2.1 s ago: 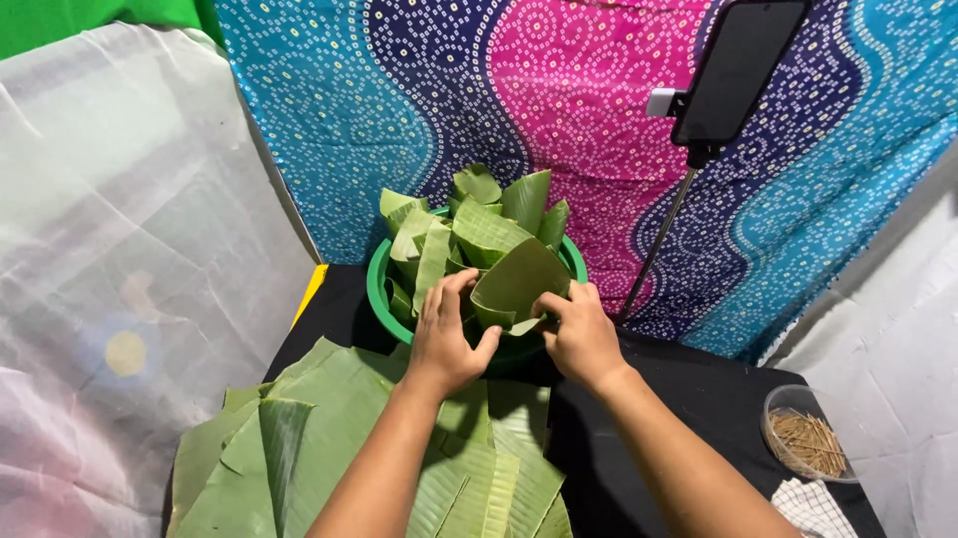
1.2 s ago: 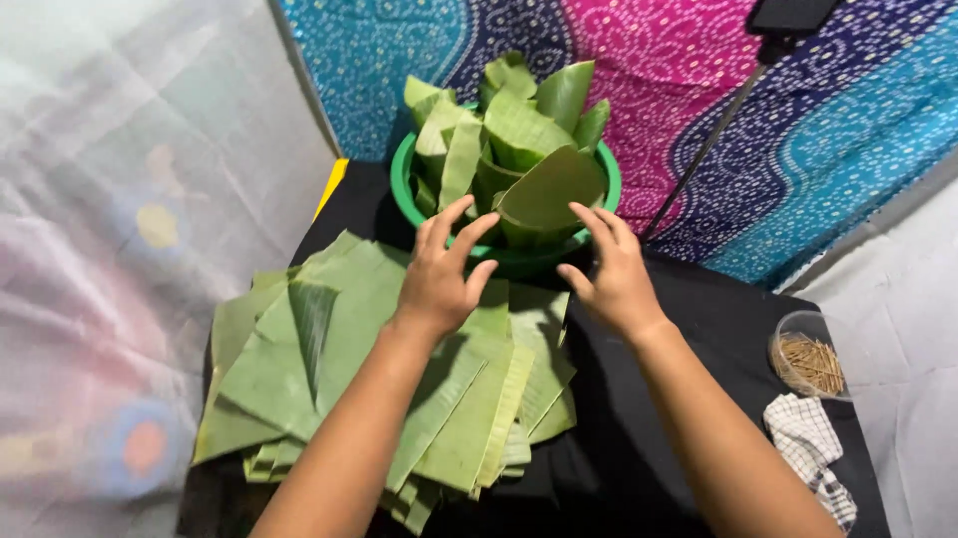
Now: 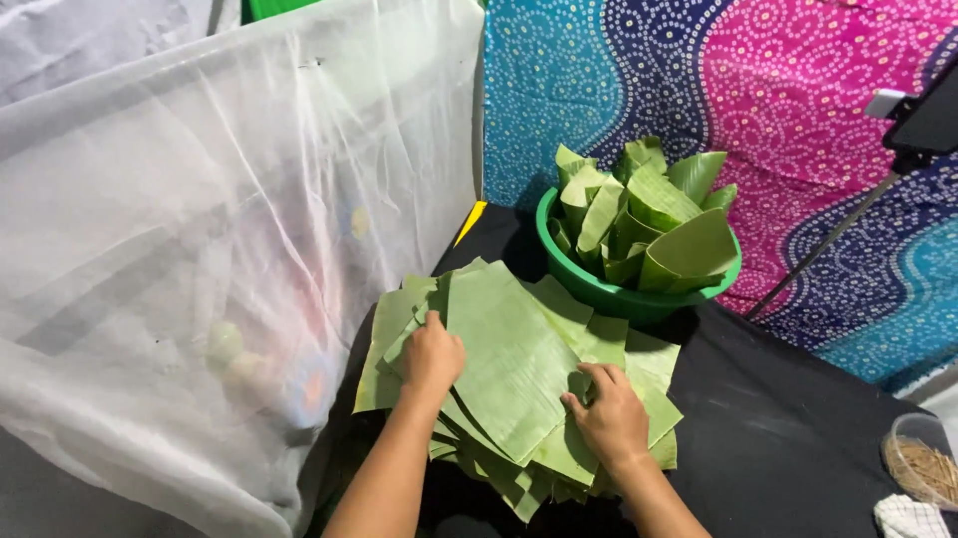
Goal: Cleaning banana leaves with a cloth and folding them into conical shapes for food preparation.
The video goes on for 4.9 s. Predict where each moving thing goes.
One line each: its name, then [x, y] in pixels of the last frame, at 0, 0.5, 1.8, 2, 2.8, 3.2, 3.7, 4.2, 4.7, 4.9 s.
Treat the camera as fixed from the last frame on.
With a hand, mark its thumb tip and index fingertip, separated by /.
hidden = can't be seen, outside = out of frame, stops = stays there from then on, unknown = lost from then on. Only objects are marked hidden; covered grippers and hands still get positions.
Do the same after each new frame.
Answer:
banana leaf sheet: [509, 359] [527, 343] [817, 505] [793, 503] [769, 480] [767, 476] [824, 478] [780, 478] [801, 476] [764, 474]
white checkered cloth: [913, 519] [913, 519] outside [882, 520] [884, 535] [875, 496] [761, 471] [875, 504] [706, 441] [773, 452]
left hand: [446, 338]/[436, 324] [446, 324]/[420, 315] [664, 533]/[661, 496] outside/[664, 503] [654, 537]/[644, 486] [650, 513]/[652, 497] [655, 518]/[649, 501] [658, 521]/[654, 505] stops
right hand: [568, 397]/[581, 371] [623, 388]/[624, 372] outside outside/[833, 494] outside/[851, 510] outside/[842, 496] [702, 493]/[703, 464] [835, 520]/[836, 497] [646, 478]/[650, 447] [730, 482]/[715, 453]

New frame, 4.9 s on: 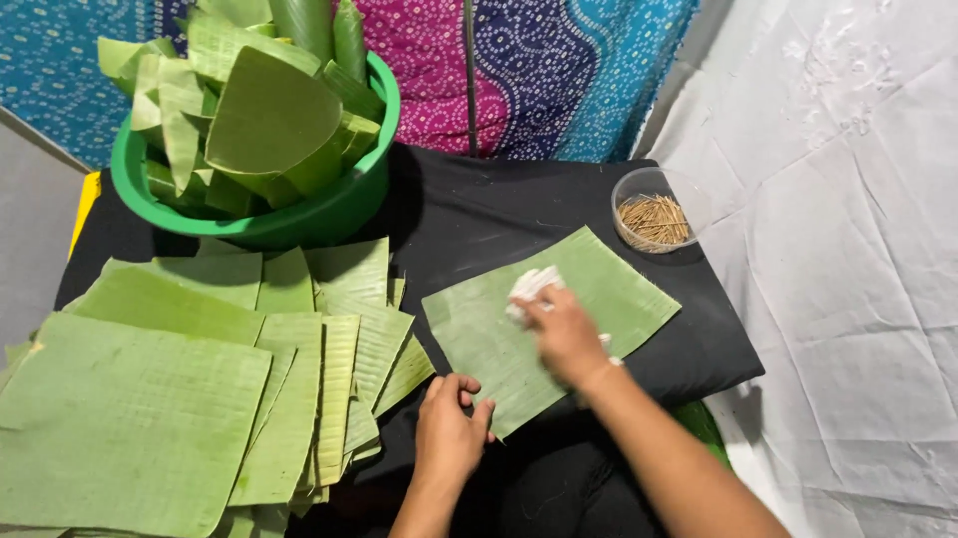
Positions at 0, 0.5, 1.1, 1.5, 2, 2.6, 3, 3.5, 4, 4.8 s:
banana leaf sheet: [516, 336] [527, 327] [564, 315] [530, 337] [552, 314] [536, 325] [539, 325] [564, 311] [550, 319] [632, 324]
white checkered cloth: [536, 290] [608, 263] [466, 287] [594, 241] [477, 345] [612, 288] [641, 280] [508, 342] [675, 290] [701, 311]
left hand: [486, 408]/[478, 395] [487, 407]/[473, 378] [490, 409]/[454, 367] [486, 413]/[450, 370] [482, 405]/[468, 375] [489, 403]/[456, 360] [490, 401]/[458, 359] [494, 403]/[458, 359] [494, 404]/[491, 389] [580, 289]/[589, 286]
right hand: [532, 324]/[512, 305] [597, 282]/[590, 267] [462, 322]/[445, 301] [584, 257]/[576, 242] [462, 402]/[458, 358] [611, 300]/[599, 285] [635, 293]/[629, 274] [509, 371]/[490, 360] [673, 296]/[661, 280] [729, 289]/[717, 268]

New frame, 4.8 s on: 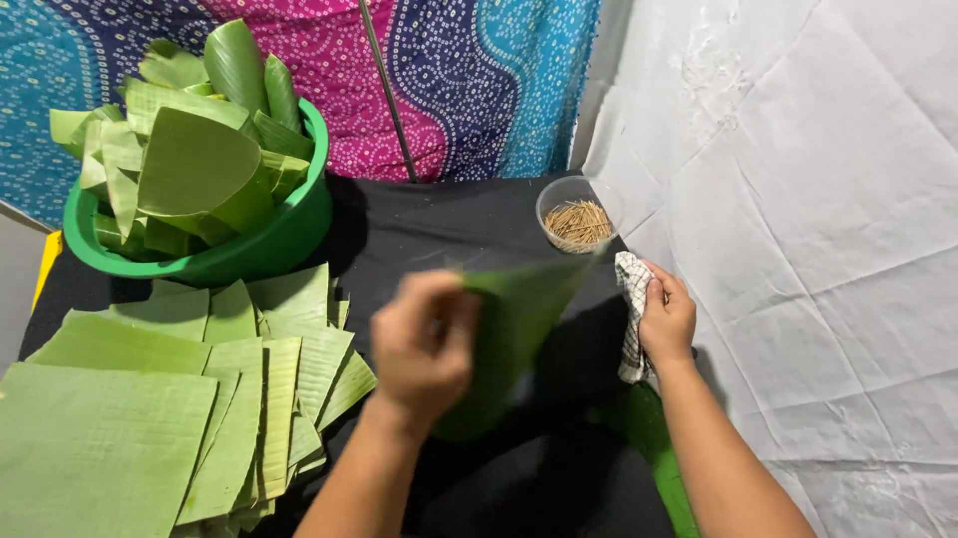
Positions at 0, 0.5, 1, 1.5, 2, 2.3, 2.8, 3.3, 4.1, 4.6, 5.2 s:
banana leaf sheet: [516, 321] [502, 359] [498, 365] [484, 325] [493, 311] [477, 326] [462, 342] [475, 330] [502, 309] [468, 330] [507, 293]
white checkered cloth: [632, 306] [608, 288] [606, 288] [608, 253] [450, 342] [556, 299] [481, 306] [527, 275] [436, 327] [531, 256] [459, 301]
left hand: [470, 295]/[473, 291] [402, 337]/[388, 331] [413, 335]/[389, 314] [416, 349]/[412, 330] [426, 371]/[422, 344] [430, 371]/[412, 350] [415, 370]/[411, 353] [415, 368]/[413, 357] [425, 368]/[417, 379] [405, 355]/[405, 372] [415, 358]/[411, 377]
right hand: [654, 284]/[641, 265] [604, 298]/[595, 289] [582, 318]/[589, 289] [612, 236]/[617, 220] [441, 379]/[437, 359] [546, 294]/[544, 280] [491, 329]/[488, 330] [522, 304]/[518, 286] [434, 361]/[426, 341] [526, 276]/[526, 260] [460, 331]/[453, 316]

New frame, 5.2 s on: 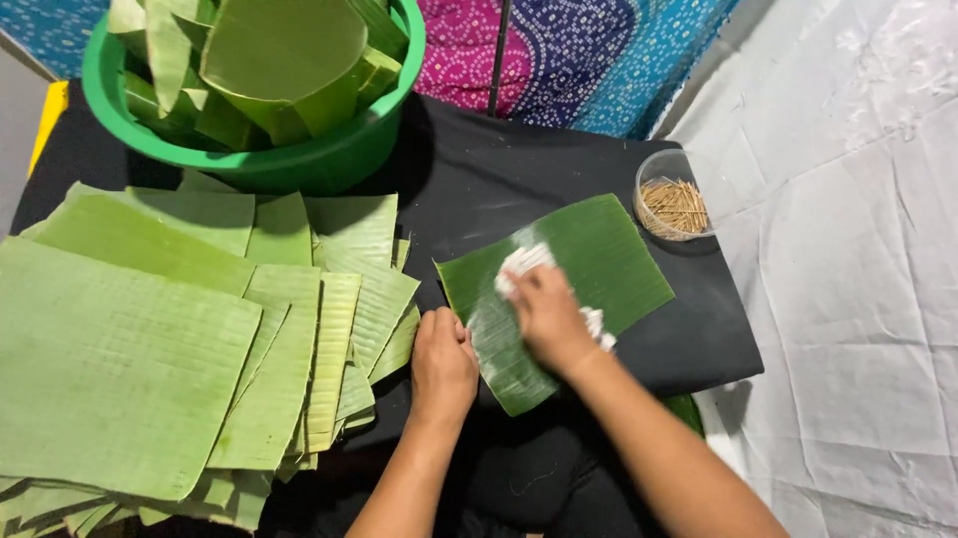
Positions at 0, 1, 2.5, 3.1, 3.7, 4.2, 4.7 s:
banana leaf sheet: [576, 269] [565, 276] [573, 280] [538, 301] [584, 331] [659, 299] [564, 357]
white checkered cloth: [524, 267] [487, 244] [569, 263] [722, 274] [818, 339] stops
left hand: [459, 318]/[454, 339] [459, 341]/[457, 326] [456, 341]/[455, 320] [455, 340]/[456, 318] [508, 353]/[521, 356] [494, 357]/[491, 385] [447, 360]/[449, 330]
right hand: [511, 298]/[504, 279] [479, 288]/[464, 268] [511, 305]/[489, 274] [651, 289]/[645, 270] [633, 267]/[649, 184] [750, 278]/[765, 271] [688, 402]/[669, 380]

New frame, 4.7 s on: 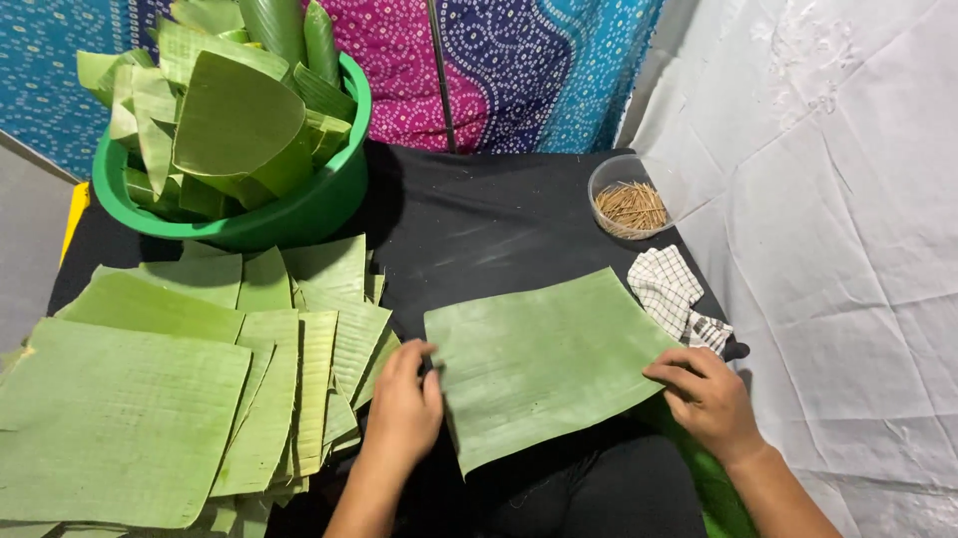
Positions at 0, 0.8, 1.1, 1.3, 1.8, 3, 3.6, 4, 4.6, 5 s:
banana leaf sheet: [542, 363] [570, 332] [582, 319] [572, 317] [508, 313] [550, 293] [545, 318] [532, 348] [504, 372] [537, 380]
left hand: [432, 379]/[431, 351] [490, 329]/[472, 334] [511, 351]/[510, 328] [542, 376]/[530, 349] [601, 380]/[591, 354] [436, 279]/[476, 267] [457, 429]/[493, 373] [452, 421]/[464, 401] [404, 408]/[411, 399] [367, 334]/[385, 348]
right hand: [672, 392]/[647, 373] [651, 333]/[640, 303] [645, 305]/[633, 301] [638, 282]/[622, 283] [574, 339]/[567, 312] [639, 386]/[657, 388] [494, 374]/[486, 362] [532, 264]/[541, 218] [577, 269]/[550, 262] [627, 336]/[591, 329]

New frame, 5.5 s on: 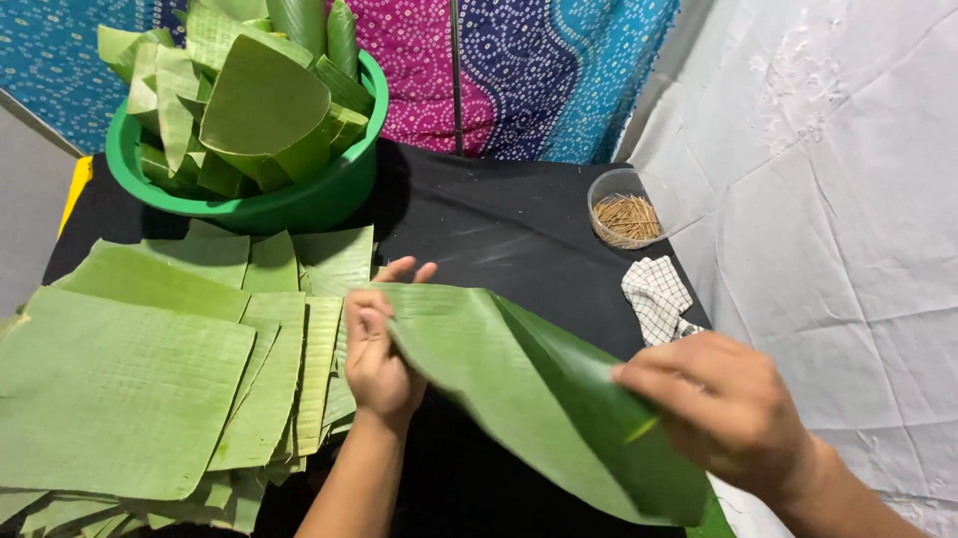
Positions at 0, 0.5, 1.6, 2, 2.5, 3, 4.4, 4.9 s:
banana leaf sheet: [539, 396] [524, 418] [581, 377] [596, 371] [601, 397] [553, 471] [559, 349] [522, 344]
left hand: [363, 306]/[393, 310] [475, 293]/[498, 305] [480, 433]/[486, 420] [490, 455]/[485, 449] [466, 403]/[478, 377] [485, 416]/[488, 450] [507, 422]/[540, 436] [536, 423]/[529, 429]
right hand: [644, 395]/[621, 376] [573, 488]/[577, 479] [597, 380]/[611, 376] [613, 396]/[631, 390] [606, 418]/[633, 415] [576, 442]/[575, 427] [540, 394]/[535, 352] [511, 402]/[512, 349]

